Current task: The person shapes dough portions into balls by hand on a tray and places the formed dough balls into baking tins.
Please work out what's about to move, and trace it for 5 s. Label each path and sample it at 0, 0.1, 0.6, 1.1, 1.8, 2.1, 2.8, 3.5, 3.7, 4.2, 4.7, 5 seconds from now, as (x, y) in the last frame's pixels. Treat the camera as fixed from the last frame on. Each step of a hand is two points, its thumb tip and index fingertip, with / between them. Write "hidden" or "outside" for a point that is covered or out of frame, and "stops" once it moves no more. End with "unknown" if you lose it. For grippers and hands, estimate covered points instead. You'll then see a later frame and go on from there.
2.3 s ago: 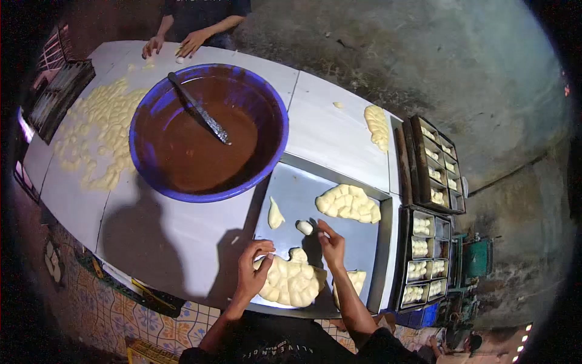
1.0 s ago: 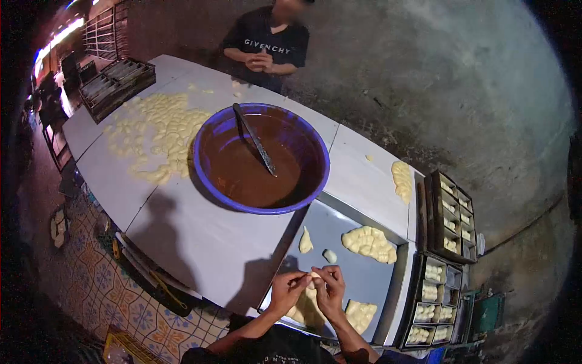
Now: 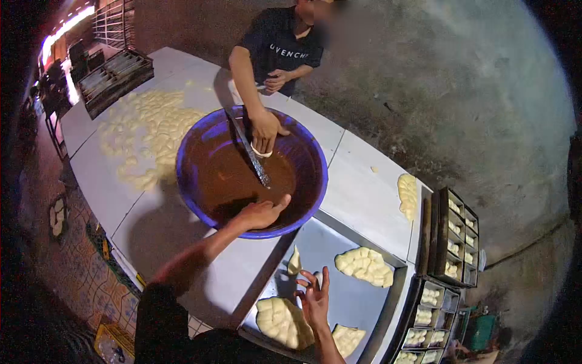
small dough ball: hidden hidden (298, 289) (305, 308) (328, 271) stops
small dough portion: (294, 262) (294, 262) (294, 262) (294, 262) (294, 262) (296, 272) (301, 296) (249, 220) (263, 235) (304, 276) (304, 307) (305, 316)
left hand: (287, 195)/(272, 208) (297, 202)/(289, 220) (300, 299)/(299, 282) (303, 305)/(298, 296) (291, 280)/(294, 271) (279, 274)/(280, 270) (302, 301)/(299, 301) (277, 202)/(251, 220) (300, 205)/(271, 226) (299, 287)/(304, 271) (299, 310)/(305, 295) (304, 323)/(311, 312)
right hand: (309, 286)/(326, 266) (310, 284)/(324, 265) (302, 303)/(304, 292) (306, 305)/(308, 294) (336, 274)/(333, 262) (285, 269)/(288, 255) (318, 294)/(311, 282) (312, 282)/(321, 259) (311, 279)/(314, 260) (311, 293)/(317, 278) (308, 322)/(308, 313) (316, 321)/(314, 318)

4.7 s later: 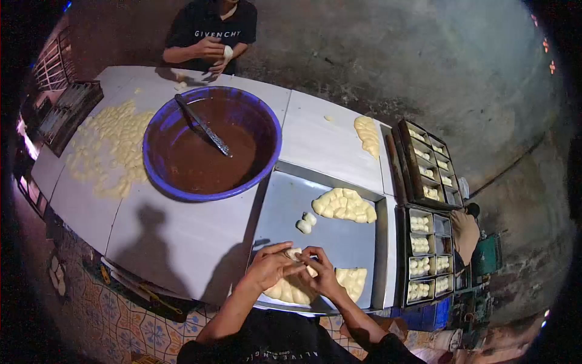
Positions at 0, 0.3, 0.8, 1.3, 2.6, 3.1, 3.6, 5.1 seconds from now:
small dough portion: (296, 255) (301, 264) (303, 275) (317, 231) stops
small dough portion: hidden hidden hidden hidden (315, 260) (304, 256) (273, 182) (306, 254)
left hand: (289, 255)/(291, 240) (299, 268)/(302, 255) (301, 271)/(297, 260) (281, 249)/(279, 236) (301, 246)/(318, 243) (299, 253)/(297, 252) (236, 159)/(275, 171) (303, 255)/(300, 252)
right hand: (302, 266)/(298, 255) (309, 263)/(307, 260) (307, 268)/(305, 257) (320, 236)/(322, 224) (327, 262)/(333, 239) (319, 242)/(307, 239) (314, 242)/(313, 207) (303, 252)/(301, 245)

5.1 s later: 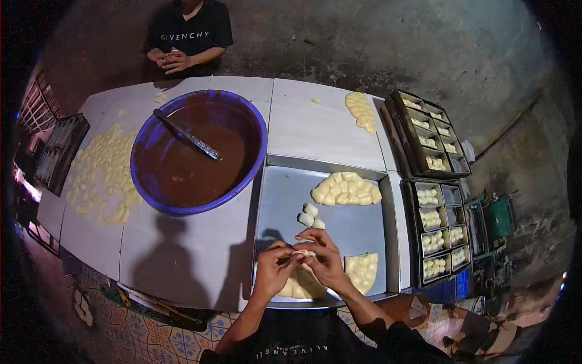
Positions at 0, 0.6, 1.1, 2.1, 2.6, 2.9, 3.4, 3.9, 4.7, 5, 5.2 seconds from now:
small dough ball: (306, 219) (306, 219) (306, 219) hidden hidden hidden (460, 219) (460, 219) hidden hidden hidden
small dough ball: (310, 210) (310, 210) (310, 210) hidden hidden hidden (459, 214) (459, 214) hidden hidden hidden
small dough portion: (305, 254) (317, 242) (319, 223) hidden hidden hidden hidden hidden hidden hidden hidden
small dough portion: hidden hidden hidden hidden hidden hidden hidden hidden (402, 229) (316, 233) (316, 233)
left hand: (302, 254)/(299, 251) (292, 260)/(286, 242) (266, 247)/(261, 237) unknown
right hand: (301, 252)/(298, 246) (315, 244)/(312, 231) (328, 217)/(326, 201) unknown

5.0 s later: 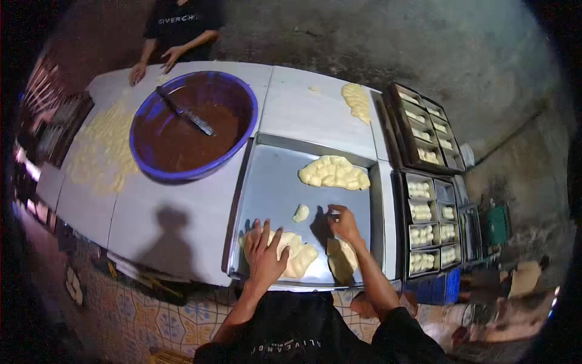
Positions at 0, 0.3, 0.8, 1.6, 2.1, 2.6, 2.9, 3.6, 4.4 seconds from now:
small dough portion: hidden hidden (368, 204) (283, 238) (284, 212) (281, 213) (280, 209) (221, 159) (277, 221)
left hand: (286, 247)/(279, 227) (295, 259)/(295, 238) (295, 240)/(302, 231) (277, 235)/(279, 227) (269, 221)/(266, 203) (265, 207)/(262, 205) (248, 195)/(265, 190) (223, 117)/(227, 151) (269, 222)/(272, 214)
right hand: (341, 214)/(335, 203) (315, 253)/(313, 243) (355, 218)/(361, 193) (270, 244)/(271, 229) (272, 216)/(276, 196) (279, 192)/(273, 192) (254, 202)/(259, 181) (269, 195)/(271, 176) (284, 212)/(281, 206)

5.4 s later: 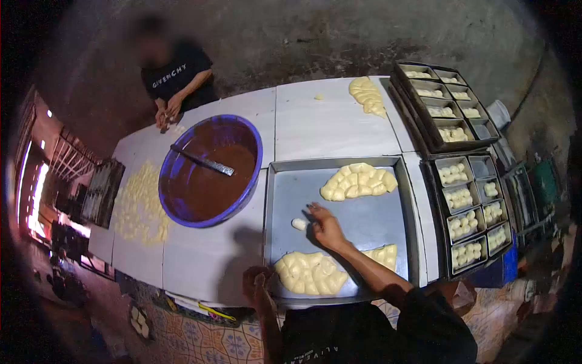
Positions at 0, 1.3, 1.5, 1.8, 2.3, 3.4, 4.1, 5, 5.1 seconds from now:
small dough portion: hidden (235, 185) (244, 198) (246, 186) (289, 237) (304, 209) (303, 216) stops
left hand: (263, 275)/(260, 270) (224, 164)/(230, 172) (243, 172)/(244, 193) (234, 172)/(237, 187) (286, 245)/(284, 228) (278, 262)/(268, 247) (283, 266)/(286, 253) (289, 250)/(287, 245) (296, 252)/(287, 240)
right hand: (315, 224)/(309, 209) (285, 228)/(288, 192) (287, 226)/(287, 201) (283, 222)/(285, 200) (294, 244)/(293, 230) (303, 213)/(296, 202) (314, 249)/(312, 239) (412, 194)/(398, 190) (364, 218)/(362, 209)

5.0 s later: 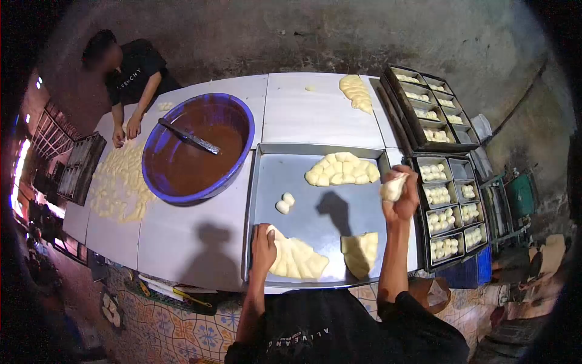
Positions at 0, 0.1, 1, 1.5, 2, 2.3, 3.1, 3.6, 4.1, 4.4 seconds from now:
torn dough piece: (393, 188) (387, 191) (352, 206) stops
torn dough piece: hidden hidden hidden (298, 251) (322, 215) (322, 214) (322, 214) (322, 214) (322, 214) hidden
stretched dough piece: hidden hidden hidden hidden hidden (310, 265) (304, 207) (304, 207) (304, 207) (298, 210)
torn dough piece: hidden hidden hidden hidden hidden hidden hidden (360, 216) (376, 207) (376, 207)
torn dough piece: hidden hidden hidden hidden hidden hidden (291, 252) (311, 262) (341, 293) (343, 297)
left hand: (274, 230)/(271, 224) (281, 232)/(272, 219) (274, 245)/(271, 232) (290, 264)/(282, 245) (283, 258)/(278, 247) (285, 258)/(281, 246) (285, 246)/(295, 242) (316, 260)/(311, 255) (355, 294)/(349, 291) (355, 298)/(356, 294)
right hand: (401, 175)/(388, 171) (350, 200)/(348, 193) (334, 225)/(331, 215) (302, 248)/(301, 242) (332, 215)/(325, 200) (321, 267)/(319, 256) (318, 229)/(322, 207) (369, 201)/(366, 199) (326, 209)/(327, 195) (300, 212)/(300, 205)

